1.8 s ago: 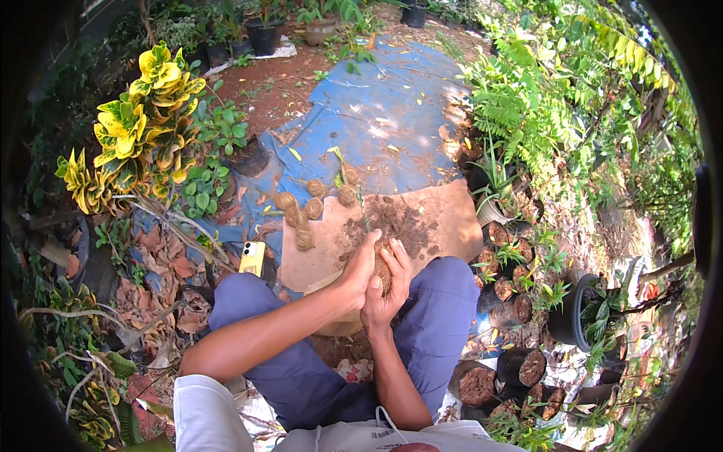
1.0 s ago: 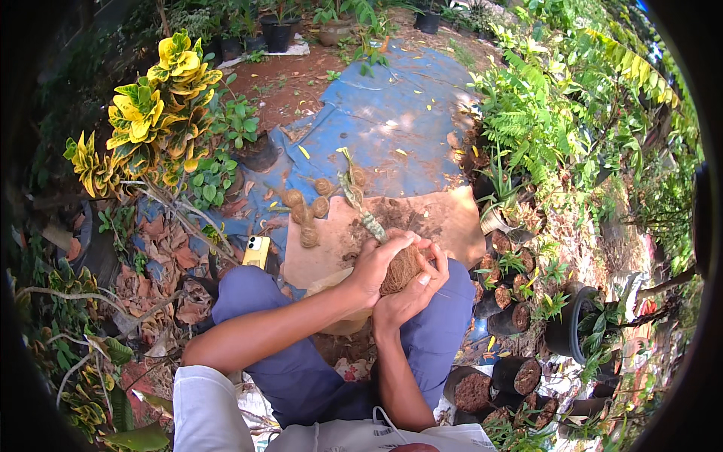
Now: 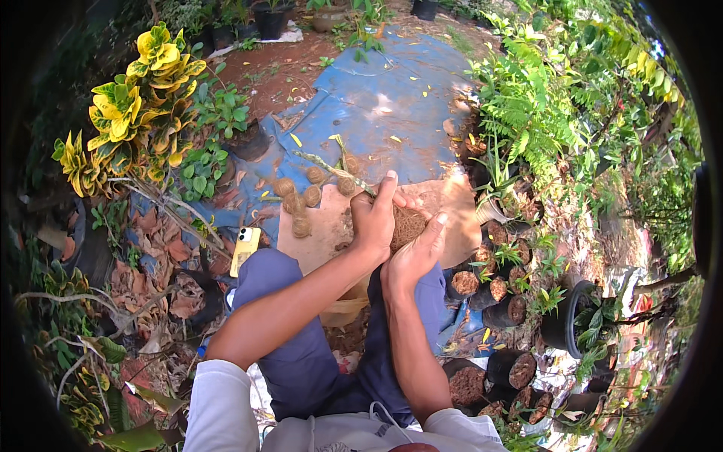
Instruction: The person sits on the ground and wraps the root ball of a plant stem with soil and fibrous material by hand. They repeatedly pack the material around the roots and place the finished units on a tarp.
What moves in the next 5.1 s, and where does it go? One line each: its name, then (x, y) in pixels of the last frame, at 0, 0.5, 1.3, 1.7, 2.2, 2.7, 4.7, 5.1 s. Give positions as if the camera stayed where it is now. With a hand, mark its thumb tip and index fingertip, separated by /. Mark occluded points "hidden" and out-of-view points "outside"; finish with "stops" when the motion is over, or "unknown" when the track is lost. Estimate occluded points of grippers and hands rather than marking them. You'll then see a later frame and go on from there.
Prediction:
plant with fiber-wrapped root ball: (404, 227) (417, 227) (397, 214) (394, 203) (406, 211) (391, 206) (389, 215) (390, 213)
left hand: (395, 175)/(402, 203) (437, 217)/(436, 214) (390, 173)/(404, 188) (412, 191)/(406, 182) (395, 179)/(409, 180) (370, 162)/(400, 171) (397, 198)/(393, 188) (379, 180)/(395, 187)
right hand: (443, 215)/(417, 217) (443, 206)/(425, 198) (407, 208)/(405, 196) (424, 206)/(410, 183) (429, 207)/(421, 189) (437, 209)/(411, 187) (408, 231)/(407, 194) (402, 219)/(416, 190)

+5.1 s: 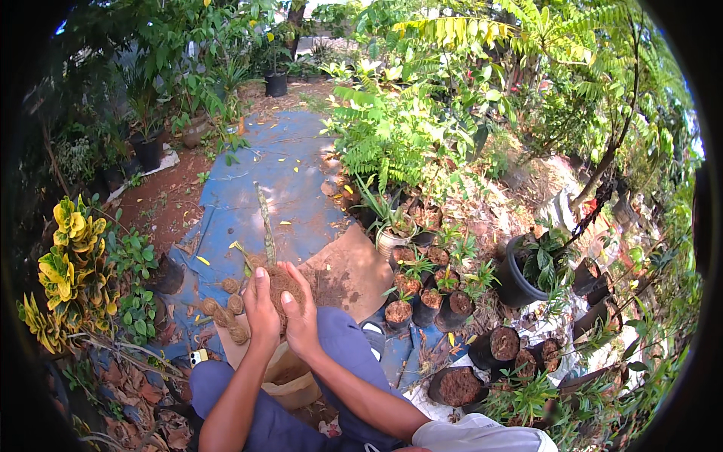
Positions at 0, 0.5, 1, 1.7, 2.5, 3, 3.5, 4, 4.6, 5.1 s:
plant with fiber-wrapped root ball: (278, 292) (279, 294) (291, 291) (295, 299) (285, 301) (274, 299) (273, 282) (263, 276) (294, 298) (266, 289)
left hand: (257, 270)/(275, 269) (269, 274)/(276, 273) (280, 276)/(284, 270) (278, 272)/(298, 276) (283, 276)/(294, 282) (267, 271)/(280, 273) (259, 257)/(271, 262) (255, 242)/(264, 249) (301, 276)/(301, 275) (265, 267)/(268, 276)
right hand: (284, 293)/(289, 265) (286, 295)/(282, 270) (303, 281)/(295, 265) (308, 289)/(303, 267) (298, 291)/(300, 269) (276, 289)/(280, 264) (286, 269)/(273, 258) (272, 270)/(265, 250) (315, 274)/(289, 261) (277, 279)/(268, 267)

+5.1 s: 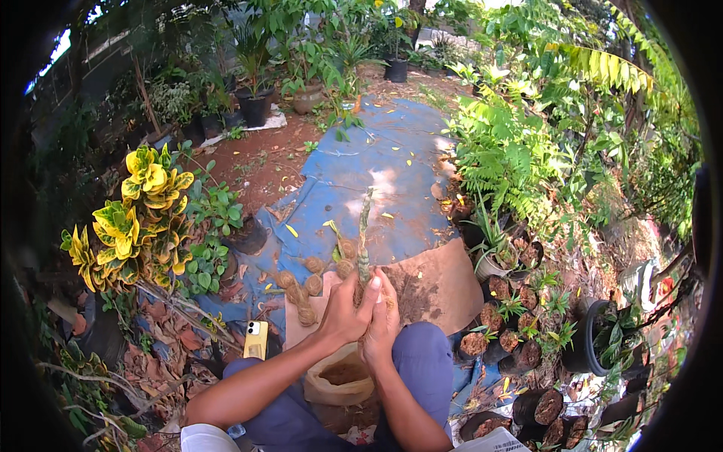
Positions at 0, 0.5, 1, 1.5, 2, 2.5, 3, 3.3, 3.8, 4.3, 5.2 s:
plant with fiber-wrapped root ball: (366, 298) (347, 311) (314, 317) (301, 310) (278, 319) (300, 307) (313, 310) (322, 304) (325, 309) (311, 312) (304, 346)
left hand: (375, 279)/(372, 284) (352, 287)/(345, 287) (333, 311)/(305, 292) (301, 306)/(284, 295) (277, 305)/(281, 297) (299, 300)/(288, 294) (316, 300)/(294, 292) (327, 295)/(300, 278) (325, 304)/(299, 286) (298, 295)/(305, 296) (279, 318)/(303, 321)
right hand: (382, 292)/(374, 274) (370, 302)/(353, 283) (340, 308)/(318, 282) (315, 306)/(297, 293) (290, 321)/(284, 298) (318, 298)/(298, 291) (324, 294)/(309, 292) (333, 288)/(314, 289) (345, 294)/(332, 287) (338, 295)/(330, 280) (432, 352)/(443, 336)

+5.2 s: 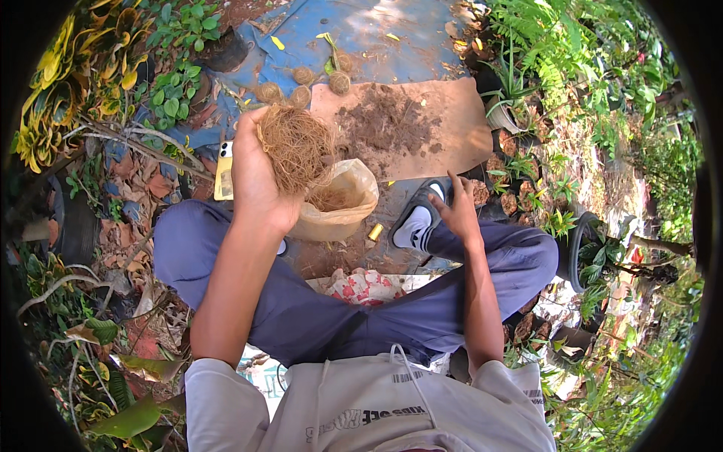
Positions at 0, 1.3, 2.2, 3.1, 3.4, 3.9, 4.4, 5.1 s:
plant with fiber-wrapped root ball: (294, 149) (298, 160) (301, 160) (302, 161) (307, 162) (321, 164) (376, 214) (377, 212)
left hand: (260, 109)/(296, 111) (256, 118)/(298, 116) (259, 118)/(298, 117) (263, 117)/(299, 118) (267, 116)/(303, 118) (295, 116)/(332, 128) (390, 177)/(408, 188) (387, 181)/(394, 190)
right hand: (436, 188)/(449, 173) (377, 222)/(382, 214) (389, 212)/(385, 207) (437, 160)/(434, 150) (460, 152)/(463, 136) (460, 141)/(455, 127) (422, 152)/(416, 126) (572, 55)/(566, 48)

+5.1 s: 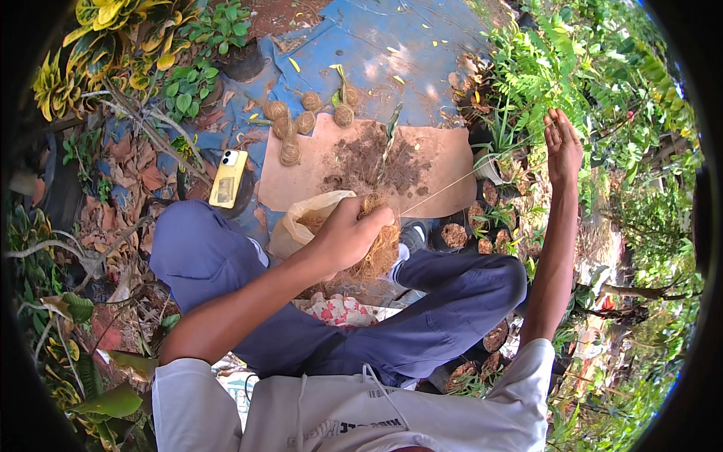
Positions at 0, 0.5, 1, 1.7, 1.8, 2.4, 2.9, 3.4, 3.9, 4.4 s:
plant with fiber-wrapped root ball: (374, 240) (363, 319) (377, 257) (359, 255) (343, 272) (349, 266) (344, 237) (335, 216) (358, 250) (345, 230)
left hand: (388, 213)/(391, 222) (390, 304)/(380, 306) (390, 246)/(387, 225) (372, 255)/(369, 231) (365, 275)/(359, 255) (368, 266)/(374, 249) (349, 194)/(380, 188) (329, 176)/(347, 178) (376, 224)/(397, 212) (341, 180)/(373, 184)
right hand: (561, 118)/(557, 111) (521, 111)/(517, 104) (501, 127)/(494, 116) (579, 169)/(582, 165) (581, 172)/(584, 168) (597, 166)/(601, 159) (392, 203)/(379, 199) (401, 198)/(389, 188) (417, 167)/(408, 159) (398, 217)/(386, 215)

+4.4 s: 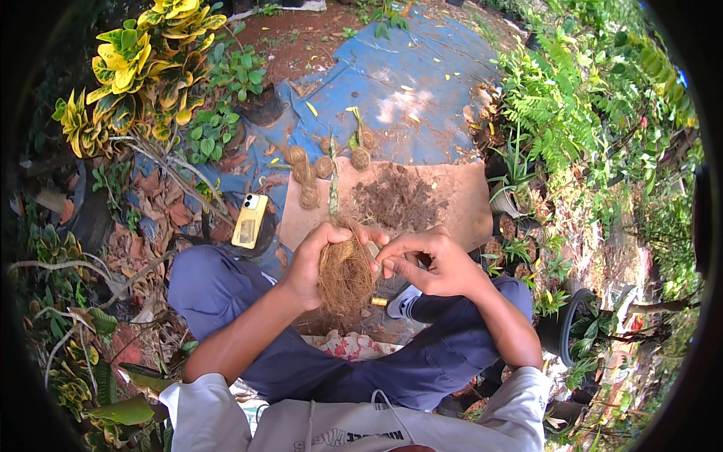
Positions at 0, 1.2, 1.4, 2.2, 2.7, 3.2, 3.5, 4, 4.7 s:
plant with fiber-wrapped root ball: (345, 275) (293, 217) (336, 213) (331, 227) (356, 277) (340, 236) (336, 257) (356, 264) (339, 222)
left hand: (340, 229)/(371, 232) (278, 190)/(290, 191) (310, 176)/(331, 180) (316, 183)/(337, 194) (368, 243)/(359, 247) (324, 198)/(340, 205) (331, 212)/(347, 224) (350, 224)/(346, 214) (311, 190)/(331, 192)
right hand: (396, 262)/(384, 260) (395, 306)/(382, 306) (334, 300)/(322, 300) (338, 294)/(326, 297) (384, 198)/(372, 198) (368, 276)/(353, 277) (370, 265)/(360, 269) (365, 239)/(356, 236) (365, 283)/(352, 279)

